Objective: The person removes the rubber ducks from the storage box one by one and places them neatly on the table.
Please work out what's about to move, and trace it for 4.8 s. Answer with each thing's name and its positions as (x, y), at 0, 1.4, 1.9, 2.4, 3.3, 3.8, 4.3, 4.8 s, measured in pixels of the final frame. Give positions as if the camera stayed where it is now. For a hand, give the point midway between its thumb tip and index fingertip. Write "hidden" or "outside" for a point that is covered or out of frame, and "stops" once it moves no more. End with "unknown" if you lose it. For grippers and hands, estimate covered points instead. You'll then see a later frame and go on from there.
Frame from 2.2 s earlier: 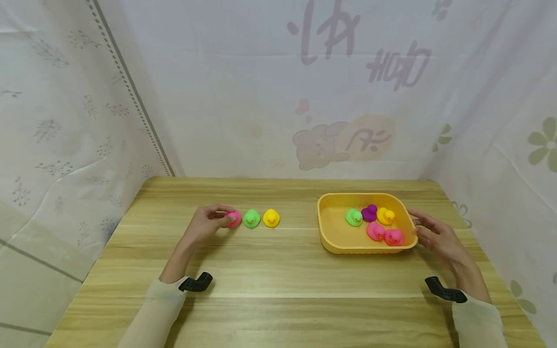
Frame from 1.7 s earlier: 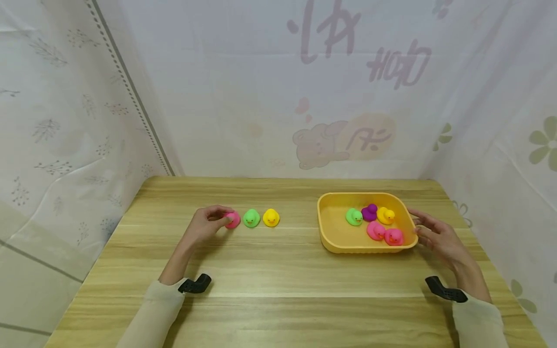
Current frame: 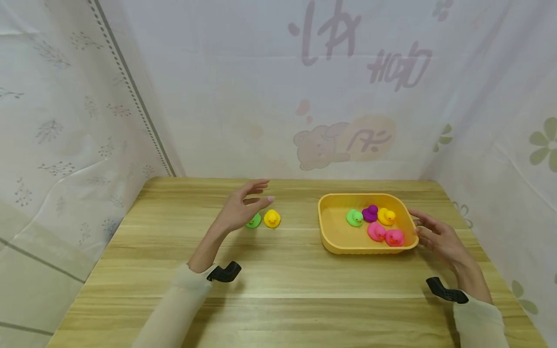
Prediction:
left hand: (264, 190) (339, 201) (352, 208) (354, 211) (353, 217) (357, 215) (358, 217) (346, 217)

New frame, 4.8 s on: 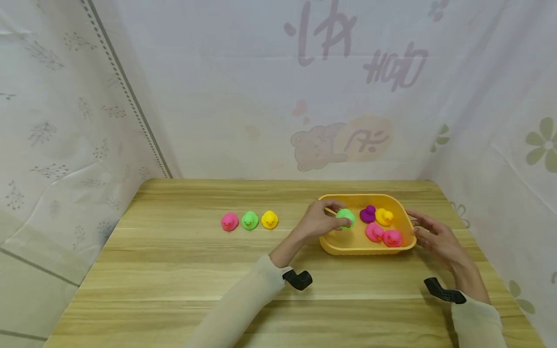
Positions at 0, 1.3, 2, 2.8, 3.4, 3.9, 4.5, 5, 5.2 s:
green rubber duck: (346, 217) (305, 217) (274, 213) (239, 206) (216, 210) (209, 220) stops
left hand: (344, 218) (302, 215) (269, 211) (232, 204) (208, 206) (202, 215) (202, 217) (199, 205) (205, 201)

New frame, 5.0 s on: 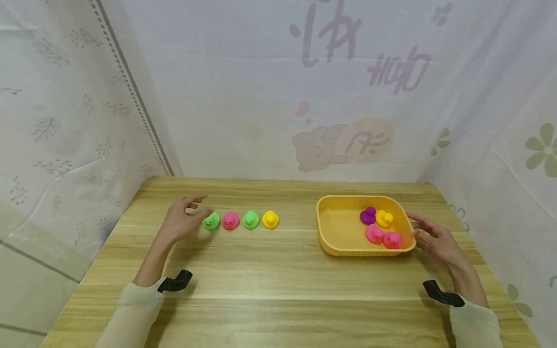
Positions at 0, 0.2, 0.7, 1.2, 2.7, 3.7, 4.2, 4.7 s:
left hand: (201, 204) (207, 200) (234, 194) (264, 191) (344, 204) (370, 224) (373, 230) (373, 232)

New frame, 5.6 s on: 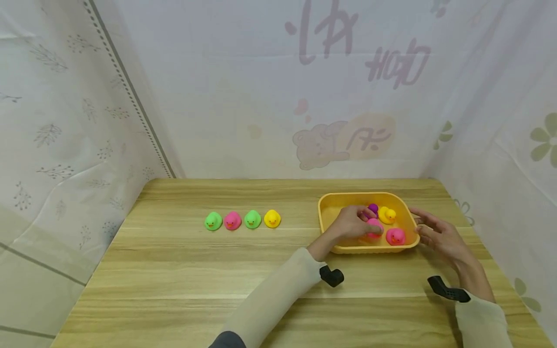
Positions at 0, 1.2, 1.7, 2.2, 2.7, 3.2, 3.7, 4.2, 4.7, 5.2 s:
pink rubber duck: (373, 229) (349, 222) (319, 220) (296, 227) (280, 236) (273, 242) stops
left hand: (374, 228) (346, 220) (315, 219) (291, 225) (274, 235) (268, 242) (269, 242) (269, 241) (269, 227) (285, 213)

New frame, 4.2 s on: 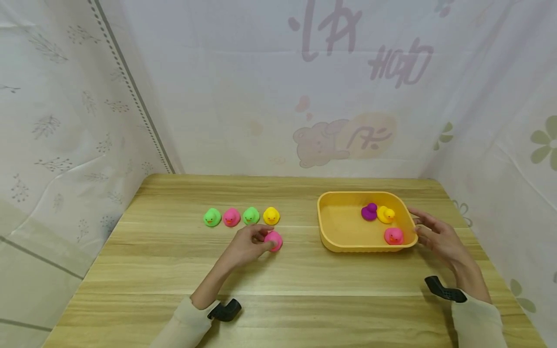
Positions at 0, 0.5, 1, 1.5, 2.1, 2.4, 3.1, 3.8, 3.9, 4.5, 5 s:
left hand: (268, 238) (268, 224) (285, 210) (311, 200) (339, 199) (350, 202) (365, 209) (368, 211) (368, 212) (370, 217) (369, 218)

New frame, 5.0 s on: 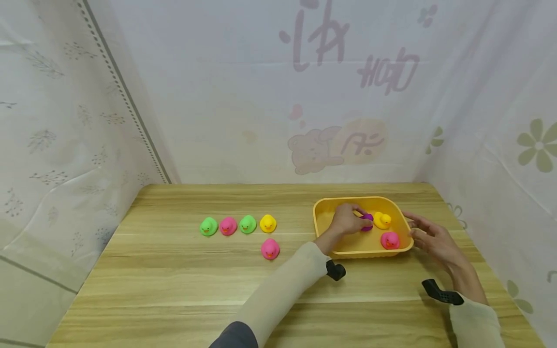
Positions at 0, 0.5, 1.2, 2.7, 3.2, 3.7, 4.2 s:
purple rubber duck: (366, 222) (365, 222) (353, 217) (311, 219) (289, 219) (269, 222) (255, 231)
left hand: (364, 222) (365, 221) (353, 215) (311, 219) (285, 216) (265, 222) (249, 233)

